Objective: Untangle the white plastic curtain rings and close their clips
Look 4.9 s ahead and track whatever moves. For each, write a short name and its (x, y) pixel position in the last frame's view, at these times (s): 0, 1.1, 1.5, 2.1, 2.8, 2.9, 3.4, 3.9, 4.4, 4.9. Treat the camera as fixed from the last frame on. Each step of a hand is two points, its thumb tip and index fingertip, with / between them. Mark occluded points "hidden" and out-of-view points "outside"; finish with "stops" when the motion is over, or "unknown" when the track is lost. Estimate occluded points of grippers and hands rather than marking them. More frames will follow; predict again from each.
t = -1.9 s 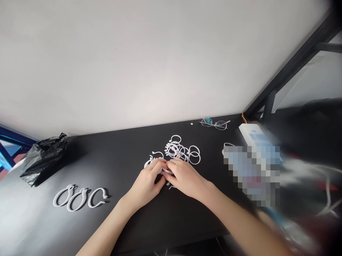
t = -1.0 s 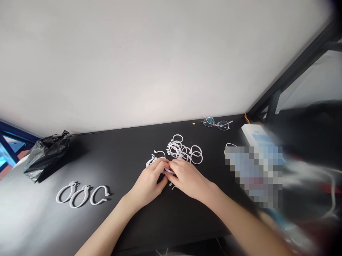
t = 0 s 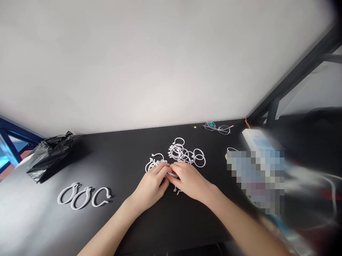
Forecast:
bunch of white plastic curtain rings: (170, 174) (164, 166) (159, 168) (157, 167) (151, 165) (151, 164) (156, 170) (159, 169) (160, 169) (157, 164)
left hand: (165, 177)/(174, 175) (162, 165)/(163, 162) (161, 161)/(160, 158) (158, 162)/(157, 155) (145, 152)/(149, 147) (148, 153)/(150, 143) (155, 164)/(160, 164) (149, 161)/(158, 148) (138, 154)/(161, 148) (129, 150)/(152, 144)
right hand: (169, 173)/(173, 179) (165, 172)/(165, 171) (164, 172)/(164, 175) (166, 170)/(164, 171) (169, 164)/(169, 165) (168, 164)/(169, 165) (171, 163)/(169, 167) (167, 165)/(167, 167) (163, 175)/(161, 164) (158, 181)/(157, 177)

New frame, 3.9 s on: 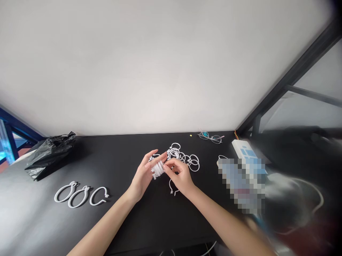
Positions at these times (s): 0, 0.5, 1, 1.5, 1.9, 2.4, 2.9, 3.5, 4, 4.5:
bunch of white plastic curtain rings: (158, 169) (159, 169) (156, 164) (148, 164) (166, 175) (162, 167) (166, 172) (160, 166) (160, 166) (166, 167)
left hand: (150, 160)/(158, 150) (142, 153)/(161, 150) (134, 149)/(153, 146) (162, 182)/(165, 176) (178, 203)/(182, 193) (171, 187)/(178, 179) (173, 190)/(179, 193) (168, 183)/(177, 179) (167, 181)/(175, 176) (168, 185)/(173, 173)
right hand: (165, 166)/(164, 168) (161, 175)/(160, 164) (156, 180)/(155, 177) (163, 169)/(152, 178) (169, 163)/(155, 168) (166, 166)/(159, 167) (168, 159)/(161, 163) (170, 161)/(161, 162) (167, 164)/(160, 164) (168, 162)/(163, 166)

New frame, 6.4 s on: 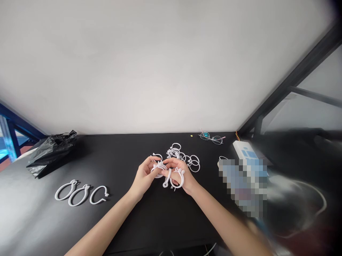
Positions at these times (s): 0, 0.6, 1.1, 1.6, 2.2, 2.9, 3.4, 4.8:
bunch of white plastic curtain rings: (169, 174) (173, 173) (174, 179) (175, 181) (162, 170) (160, 176) (151, 167) (157, 180)
left hand: (163, 165)/(161, 160) (166, 169)/(164, 160) (176, 194)/(174, 166) (182, 200)/(177, 169) (163, 170)/(161, 161) (161, 177)/(167, 176) (161, 167)/(166, 165) (162, 178)/(161, 182)
right hand: (160, 174)/(163, 165) (166, 166)/(168, 166) (166, 172)/(172, 172) (169, 173)/(175, 173) (162, 181)/(166, 174) (162, 167)/(157, 183) (166, 163)/(162, 166) (165, 168)/(161, 177)

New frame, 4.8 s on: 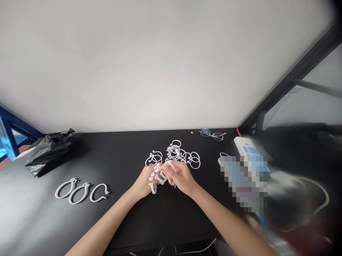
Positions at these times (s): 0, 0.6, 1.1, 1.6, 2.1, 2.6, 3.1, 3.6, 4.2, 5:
right hand: (164, 166)/(161, 175) (163, 164)/(164, 172) (158, 174)/(162, 175) (158, 174)/(160, 175) (158, 176)/(161, 176) stops

